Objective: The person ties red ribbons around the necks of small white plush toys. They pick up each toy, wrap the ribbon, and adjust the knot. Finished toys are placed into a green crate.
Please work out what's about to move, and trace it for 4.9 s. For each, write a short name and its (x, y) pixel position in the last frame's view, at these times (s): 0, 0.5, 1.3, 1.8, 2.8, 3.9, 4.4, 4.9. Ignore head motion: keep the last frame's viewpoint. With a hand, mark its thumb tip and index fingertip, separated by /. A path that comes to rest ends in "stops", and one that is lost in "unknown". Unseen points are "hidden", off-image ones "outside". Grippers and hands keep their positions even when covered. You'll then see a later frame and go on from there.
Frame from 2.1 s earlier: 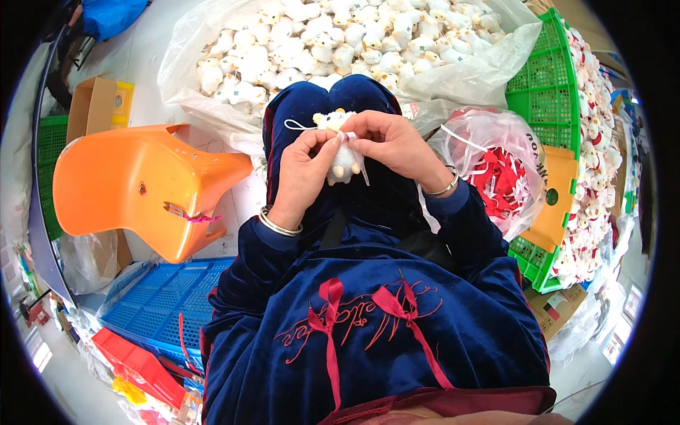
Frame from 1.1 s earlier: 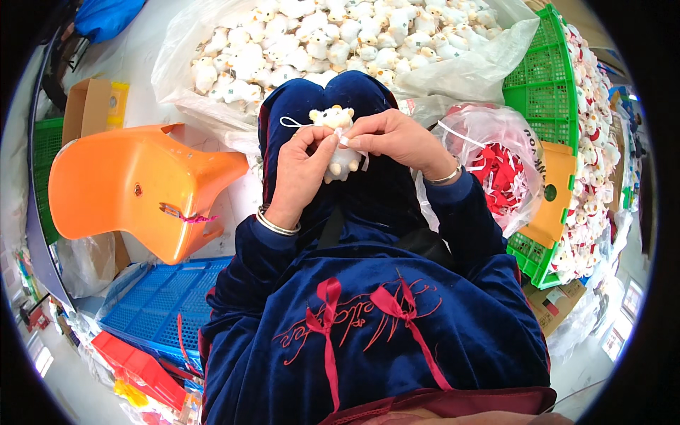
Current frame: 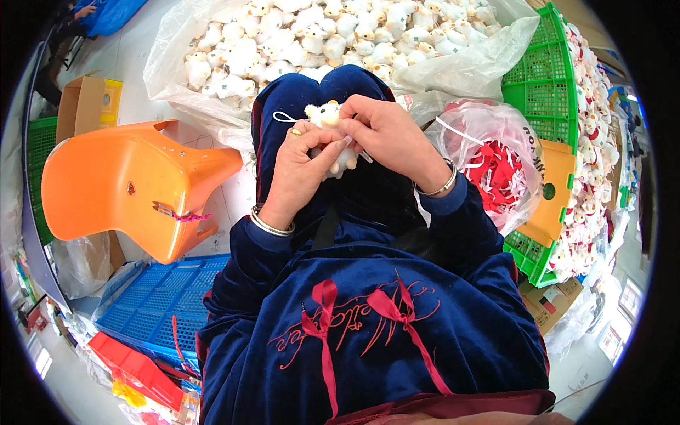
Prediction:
left hand: (340, 144)/(340, 142) (334, 141)/(334, 138) (330, 134)/(330, 133) (328, 135)/(329, 135) (311, 129)/(316, 139) (329, 129)/(315, 138) (316, 126)/(313, 138) (319, 133)/(313, 139)
right hand: (343, 124)/(345, 125) (337, 129)/(338, 129) (340, 136)/(341, 131) (341, 144)/(341, 134) (374, 120)/(382, 92) (339, 146)/(341, 142) (345, 144)/(352, 134) (344, 140)/(343, 143)

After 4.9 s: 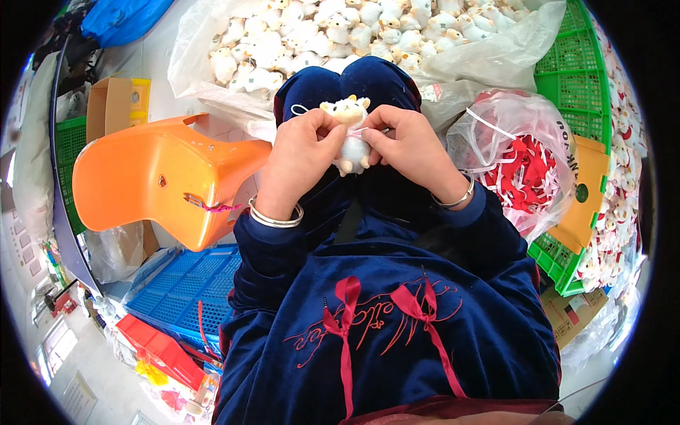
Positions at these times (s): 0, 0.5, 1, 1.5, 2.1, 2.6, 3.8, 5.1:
left hand: (340, 127)/(336, 133) (343, 127)/(340, 135) (357, 135)/(338, 135) (356, 137)/(340, 137) (349, 150)/(346, 142) (346, 137)/(344, 147) (345, 136)/(347, 143) (339, 138)/(338, 147)
right hand: (366, 134)/(365, 137) (371, 145)/(372, 139) (397, 140)/(398, 136) (363, 132)/(364, 135) (366, 130)/(367, 138) (364, 131)/(372, 142) (363, 128)/(364, 139) (364, 126)/(362, 134)

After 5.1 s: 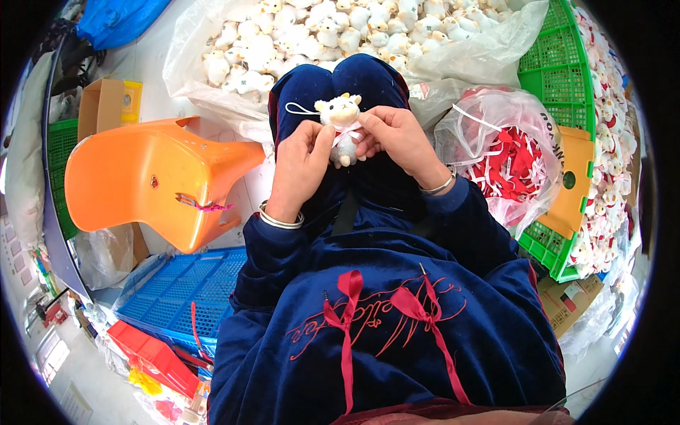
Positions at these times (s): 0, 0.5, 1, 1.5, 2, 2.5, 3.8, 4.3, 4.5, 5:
white plush toy with ribbon: (342, 130) (344, 128) (343, 117) (367, 111) (393, 112) (573, 91) hidden hidden hidden hidden
bunch of white plush toys: hidden hidden hidden hidden hidden hidden (327, 65) (324, 100) (326, 98) (310, 74)
left hand: (332, 131)/(330, 141) (335, 127)/(332, 128) (355, 148)/(327, 119) (366, 138)/(345, 106) (389, 144)/(373, 111) (395, 157)/(396, 141) (269, 75)/(270, 77) (323, 132)/(302, 103) (325, 124)/(304, 99) (312, 86)/(302, 71)
right hand: (356, 119)/(354, 128) (360, 113)/(358, 127) (357, 143)/(360, 123) (367, 161)/(384, 113) (390, 158)/(401, 114) (557, 108)/(541, 96) (340, 22)/(346, 24) (338, 109)/(329, 76) (333, 101)/(328, 75) (314, 73)/(316, 60)

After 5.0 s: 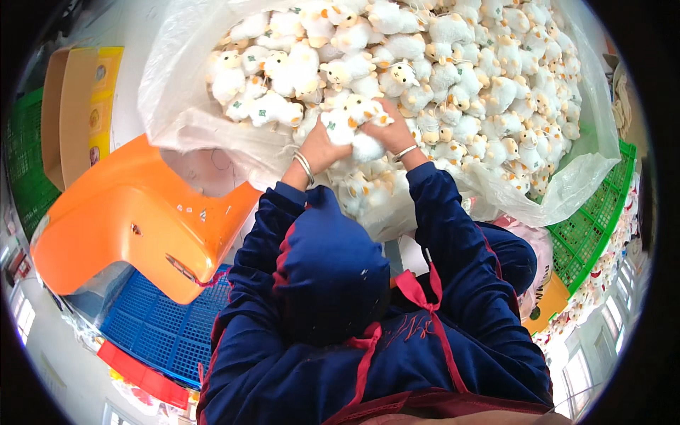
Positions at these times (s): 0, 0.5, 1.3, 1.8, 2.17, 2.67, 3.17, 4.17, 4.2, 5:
bunch of white plush toys: (354, 122) (167, 247) (129, 271) stops
white plush toy: hidden hidden hidden hidden (317, 126) (330, 142) (276, 155) (131, 281) stops
bunch of white plush toys: hidden hidden hidden hidden hidden hidden (358, 119) (151, 286) (151, 286) (156, 276)
left hand: (355, 148)/(345, 114) (194, 238)/(159, 209) (136, 253)/(117, 248) (286, 121)/(281, 99) (324, 147)/(312, 131) (335, 165)/(331, 149) (296, 169)/(281, 149) (164, 302)/(125, 256) (169, 302)/(128, 255) (163, 312)/(141, 285)
right hand: (360, 126)/(366, 102) (204, 211)/(175, 143) (146, 173)/(147, 128) (348, 137)/(357, 119) (326, 157)/(335, 128) (337, 178)/(340, 161) (363, 132)/(371, 104) (162, 304)/(125, 256) (162, 304)/(125, 258) (179, 286)/(137, 267)

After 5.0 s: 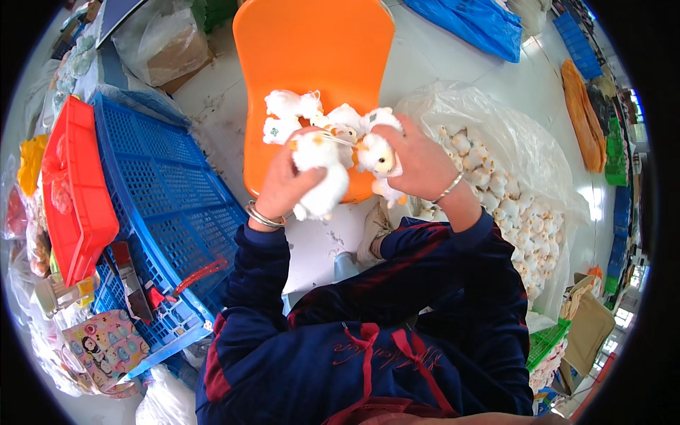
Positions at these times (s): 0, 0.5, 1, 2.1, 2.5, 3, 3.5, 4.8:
bunch of white plush toys: (382, 154) (396, 155) (390, 165) (409, 151) (412, 148) (424, 153) (436, 182) (361, 150)
white plush toy: (320, 173) (316, 186) (326, 167) (313, 161) (322, 180) (334, 210) (335, 200) (285, 155)
left hand: (327, 172)/(325, 136) (327, 184)/(327, 151) (334, 160)/(333, 120) (330, 154)/(321, 119) (340, 158)/(342, 142) (371, 185)/(369, 183) (363, 158)/(357, 164) (273, 130)/(258, 128)
right hand: (385, 178)/(374, 132) (394, 173)/(396, 126) (387, 188)/(385, 138) (404, 175)/(410, 127) (406, 172)/(415, 120) (410, 174)/(422, 123) (417, 203)/(430, 158) (354, 163)/(378, 121)

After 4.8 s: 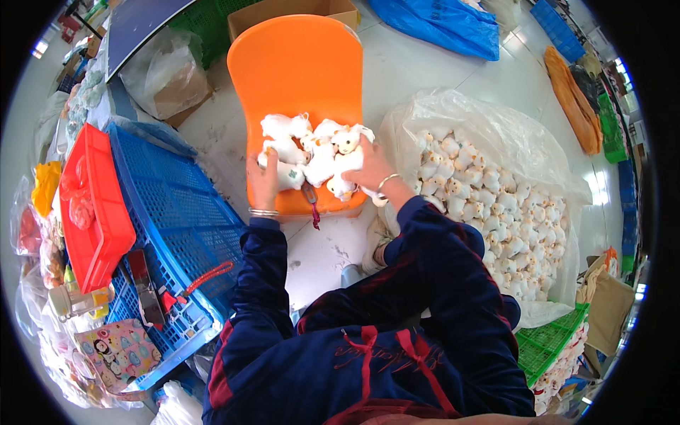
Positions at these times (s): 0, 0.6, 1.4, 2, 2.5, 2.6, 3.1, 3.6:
left hand: (270, 152)/(256, 151) (279, 162)/(253, 155) (262, 164)/(242, 157) (258, 171)/(239, 163) (397, 208)/(398, 192) (425, 206)/(425, 194) (401, 253)/(415, 239) (402, 229)/(400, 215)
right hand: (346, 174)/(363, 133) (338, 170)/(362, 140) (342, 190)/(356, 186) (363, 188)/(378, 178) (513, 195)/(508, 191) (496, 212)/(492, 212) (413, 275)/(422, 256) (405, 257)/(412, 254)

